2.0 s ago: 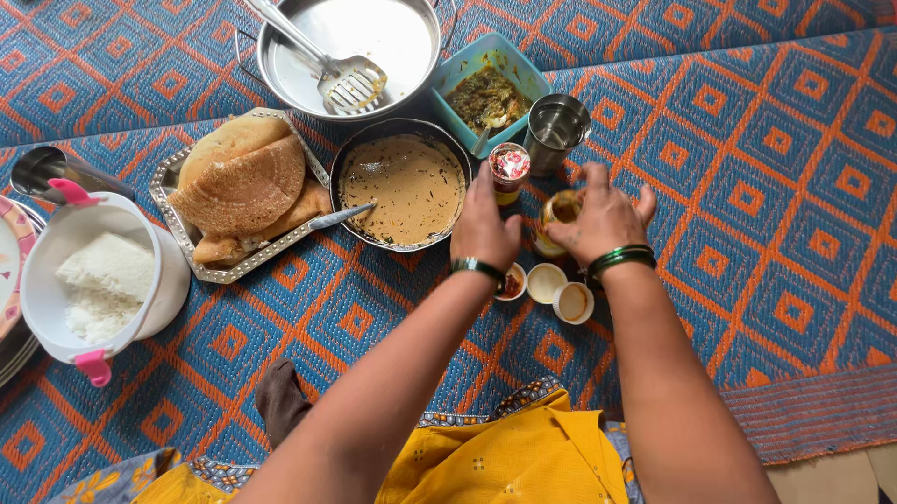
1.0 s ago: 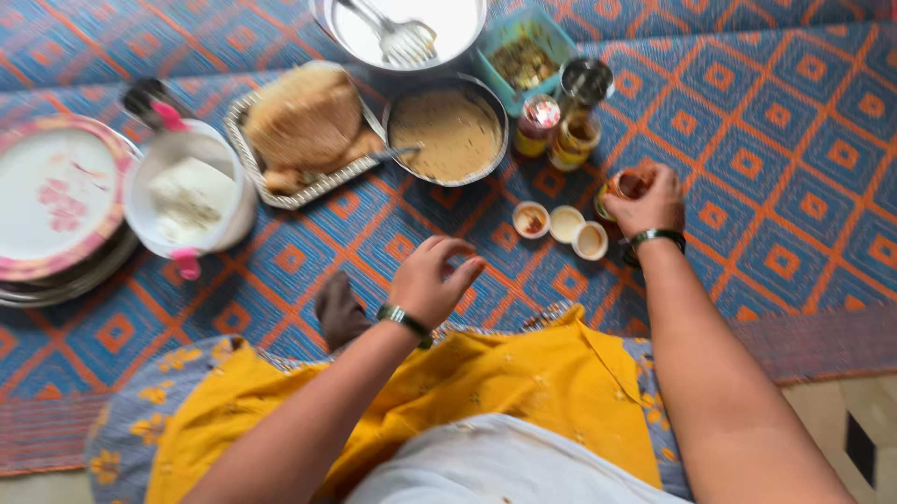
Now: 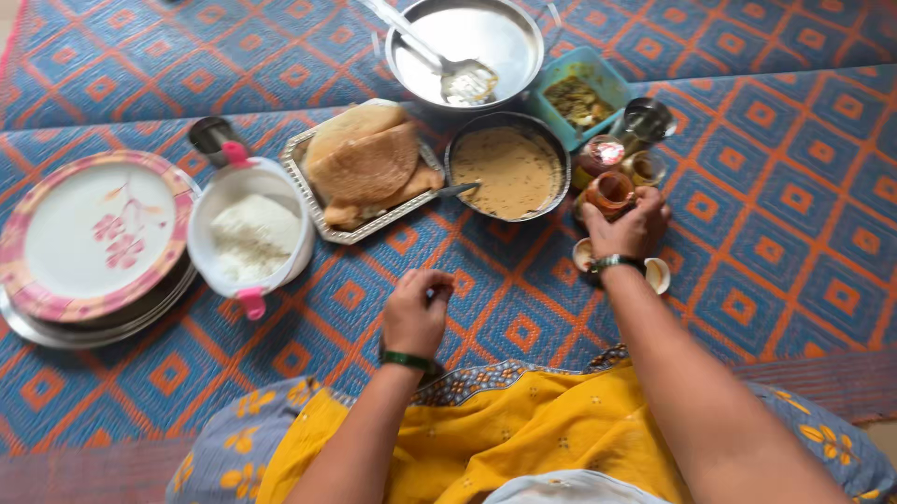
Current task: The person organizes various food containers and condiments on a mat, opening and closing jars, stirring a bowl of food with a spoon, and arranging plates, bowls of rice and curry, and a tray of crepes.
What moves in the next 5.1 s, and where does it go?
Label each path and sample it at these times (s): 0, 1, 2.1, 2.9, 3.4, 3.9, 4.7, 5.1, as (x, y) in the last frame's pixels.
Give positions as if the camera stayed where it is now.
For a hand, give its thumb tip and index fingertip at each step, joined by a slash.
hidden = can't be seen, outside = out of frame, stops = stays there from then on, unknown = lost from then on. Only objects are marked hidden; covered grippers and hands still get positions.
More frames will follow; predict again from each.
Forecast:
white rice bowl with pink handles: (251, 230) (265, 219) (442, 246) (434, 248) stops
steel tumbler: (214, 139) (214, 139) (214, 139) (214, 139) (214, 139) (214, 139) (234, 146) (378, 228)
left hand: (451, 286)/(440, 270) (265, 254)/(255, 261) (381, 256)/(361, 239) (346, 272)/(339, 266) (312, 263)/(310, 267) (291, 261)/(297, 264) (291, 248)/(289, 253) (280, 248)/(284, 257)
right hand: (580, 211)/(635, 193) (352, 273)/(357, 273) (494, 271)/(496, 275) (499, 290)/(499, 287) (381, 270)/(391, 262) (266, 173)/(286, 141) (240, 169)/(247, 117) (384, 243)/(426, 179)

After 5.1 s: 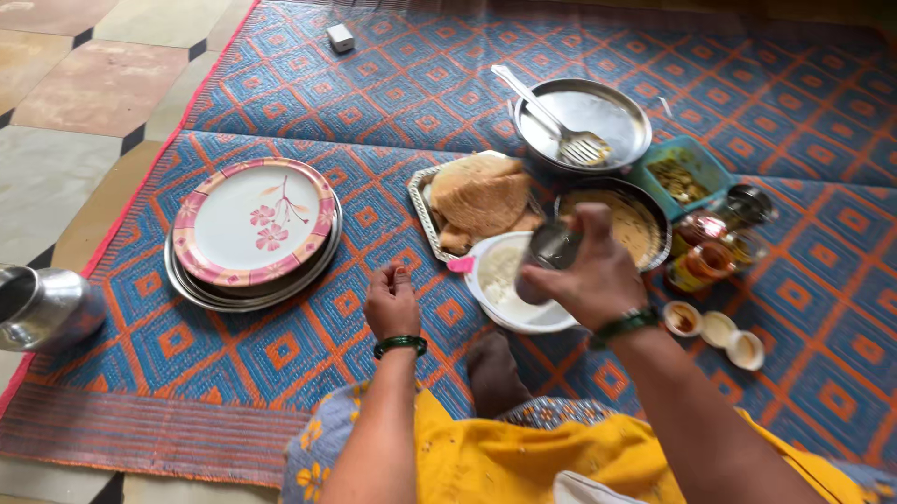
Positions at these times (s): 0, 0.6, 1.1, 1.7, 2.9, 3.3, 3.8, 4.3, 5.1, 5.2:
steel tumbler: (548, 258) (717, 404) (729, 434) (697, 314) (696, 292) stops
steel tumbler with water: (743, 209) (743, 209) (743, 209) (743, 209) (743, 209) (743, 209) (754, 217) (750, 211) (850, 362) (786, 377)
left hand: (401, 264)/(400, 273) (698, 453)/(673, 360) (703, 447)/(674, 379) (698, 338)/(659, 287) (681, 320)/(636, 266) (656, 361)/(644, 361) (621, 372)/(619, 356) (614, 369)/(609, 363) (615, 351)/(613, 339) (617, 346)/(620, 340)
right hand: (525, 274)/(578, 222) (672, 405)/(750, 369) (682, 457)/(747, 396) (670, 336)/(700, 298) (678, 319)/(694, 301) (732, 303)/(743, 304) (745, 210)/(783, 200) (728, 210)/(804, 172) (821, 368)/outside (754, 389)/(808, 330)

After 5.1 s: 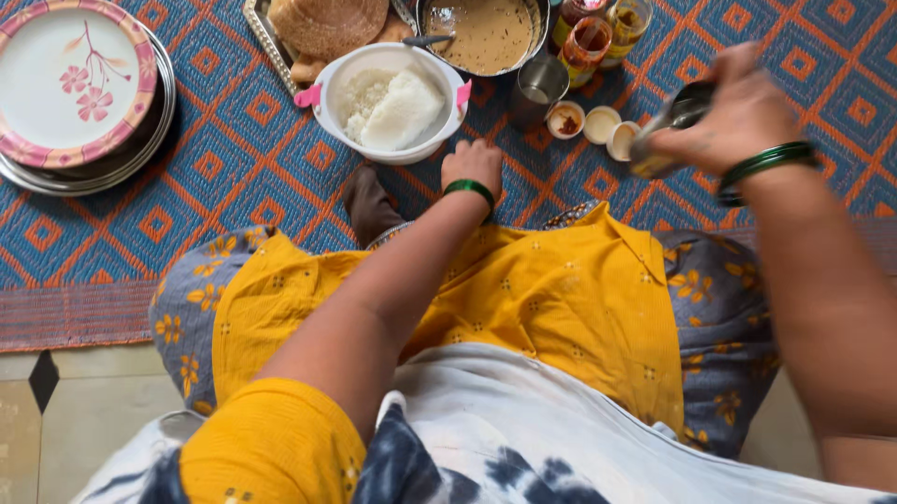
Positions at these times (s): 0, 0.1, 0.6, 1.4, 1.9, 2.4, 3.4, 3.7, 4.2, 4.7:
yellow pickle jar: (625, 28) (625, 28) (625, 28) (625, 28) (625, 28) (625, 28) (635, 47) (637, 95) (645, 90) (645, 90)
plain white jar lid: (601, 125) (601, 125) (601, 125) (601, 125) (601, 125) (601, 125) (601, 125) (601, 125) (596, 167) (683, 95)
white lid with orange ring stain: (624, 141) (624, 141) (624, 141) (621, 150) (587, 134) (532, 130) (528, 126) (532, 125) (535, 125) (535, 119)
steel tumbler with water: (673, 129) (612, 157) (522, 183) (534, 192) stops
left hand: (491, 174)/(492, 164) (487, 167)/(493, 162) (485, 179)/(479, 168) (489, 155)/(478, 168) (549, 123)/(542, 136) (524, 120)/(517, 134) (510, 116)/(507, 137) (514, 116)/(512, 137) (516, 117)/(512, 136) (517, 109)/(513, 131)
right hand: (654, 143)/(727, 68) (591, 177)/(643, 105) (503, 204)/(525, 143) (594, 166)/(647, 132) (580, 161)/(603, 76) (610, 143)/(637, 117) (622, 63)/(660, 6) (627, 112)/(670, 55) (584, 192)/(604, 147) (645, 117)/(702, 70)

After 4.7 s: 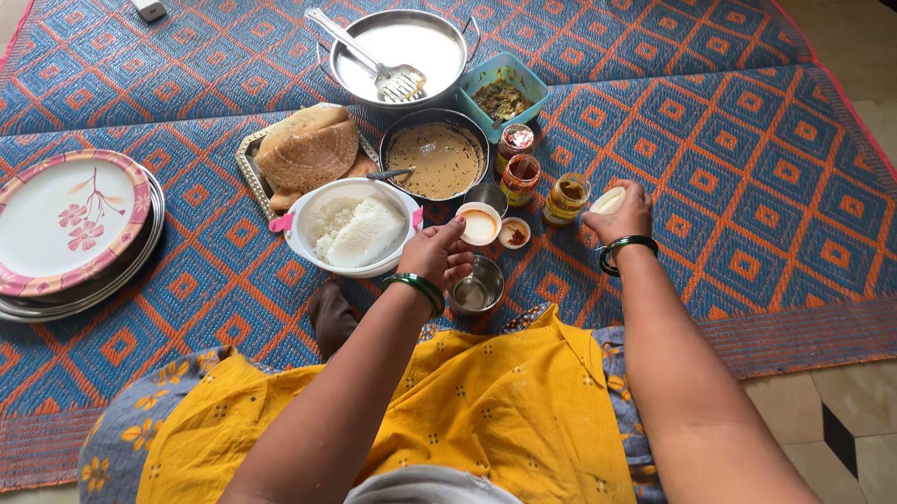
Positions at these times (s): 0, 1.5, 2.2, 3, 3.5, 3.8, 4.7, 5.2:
plain white jar lid: (607, 202) (580, 76) (580, 76) (589, 101) (638, 173) (591, 182) (569, 182) (560, 182)
white lid with orange ring stain: (478, 224) (482, 203) (497, 185) (495, 180) (500, 180) (495, 190) (482, 198) (474, 208)
left hand: (460, 217)/(459, 234) (464, 201)/(466, 216) (479, 185)/(482, 197) (478, 176)/(481, 189) (484, 178)/(482, 190) (480, 186)/(475, 199) (469, 195)/(464, 208) (461, 203)/(458, 217)
right hand: (583, 217)/(624, 180) (638, 209)/(636, 208) (602, 139)/(608, 135) (582, 122)/(611, 106) (633, 183)/(647, 175) (576, 197)/(601, 173) (555, 207)/(565, 179) (506, 188)/(540, 158)

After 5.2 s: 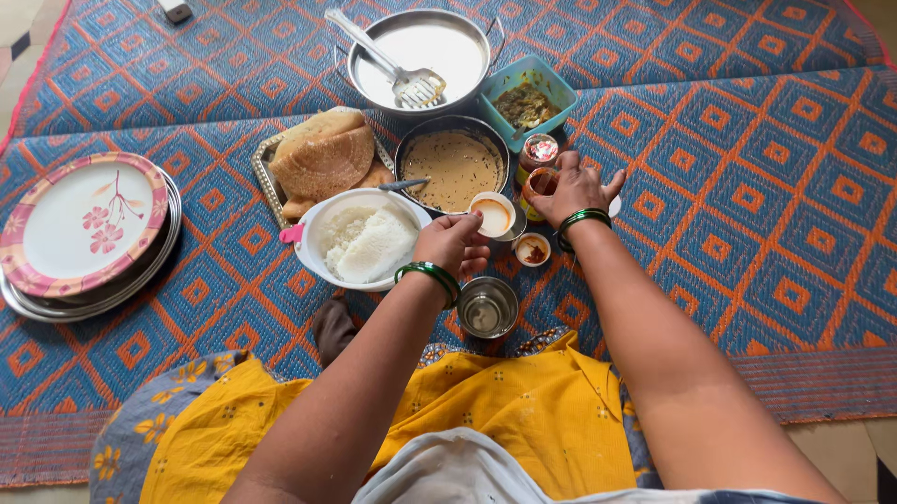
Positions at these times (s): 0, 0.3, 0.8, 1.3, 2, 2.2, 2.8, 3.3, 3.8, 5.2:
orange-red pickle jar: (540, 192) (562, 173) (549, 274) (537, 283) (563, 279) stops
white lid with orange ring stain: (491, 216) (488, 216) (492, 220) (538, 227) (558, 265) (556, 267) (552, 267) (559, 265) (556, 267) (566, 277)
left hand: (478, 211)/(475, 224) (479, 211)/(477, 224) (484, 213)/(482, 222) (525, 212)/(532, 229) (551, 210)/(577, 234) (551, 209)/(574, 232) (543, 215)/(566, 233) (539, 217)/(561, 248) (535, 220)/(559, 245) (472, 213)/(481, 222)
right hand: (525, 194)/(561, 163) (559, 178)/(603, 148) (554, 287)/(569, 241) (556, 244)/(545, 203) (561, 284)/(558, 244) (559, 290)/(560, 245) (558, 280)/(566, 242) (560, 279)/(587, 247) (563, 277)/(580, 255) (535, 269)/(548, 232)

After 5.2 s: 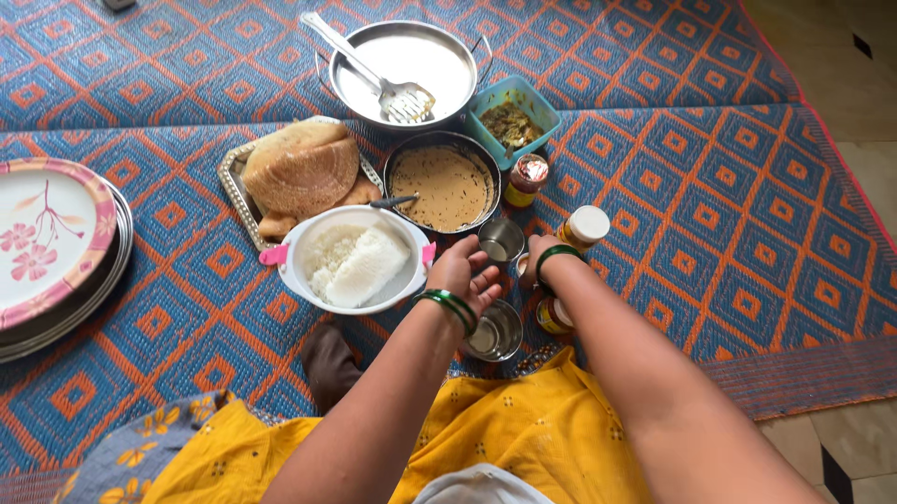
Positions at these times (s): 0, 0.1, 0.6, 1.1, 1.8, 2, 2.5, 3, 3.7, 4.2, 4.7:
foil-topped dark red pickle jar: (524, 181) (524, 181) (524, 181) (519, 187) (463, 262) (445, 280) (440, 291) (439, 287) (469, 274) (581, 173) (539, 181)
white lid with red pickle smear: (524, 266) (526, 257) (555, 186) (525, 171) (508, 271) (479, 296) (472, 311) (468, 296) (503, 282) (614, 166) (545, 166)
left hand: (470, 236)/(476, 243) (472, 236)/(480, 246) (490, 241)/(489, 239) (480, 238)/(481, 237) (423, 222)/(455, 228) (425, 234)/(438, 248) (429, 247)/(434, 259) (432, 244)/(435, 259) (436, 233)/(450, 249) (504, 258)/(471, 222) (504, 248)/(465, 221)
right hand: (523, 289)/(533, 250) (528, 280)/(536, 244) (537, 200)/(568, 180) (515, 186)/(529, 155) (485, 292)/(500, 233) (450, 313)/(481, 257) (464, 314)/(483, 278) (461, 341)/(481, 274) (492, 307)/(509, 255) (580, 176)/(632, 140) (526, 180)/(571, 147)

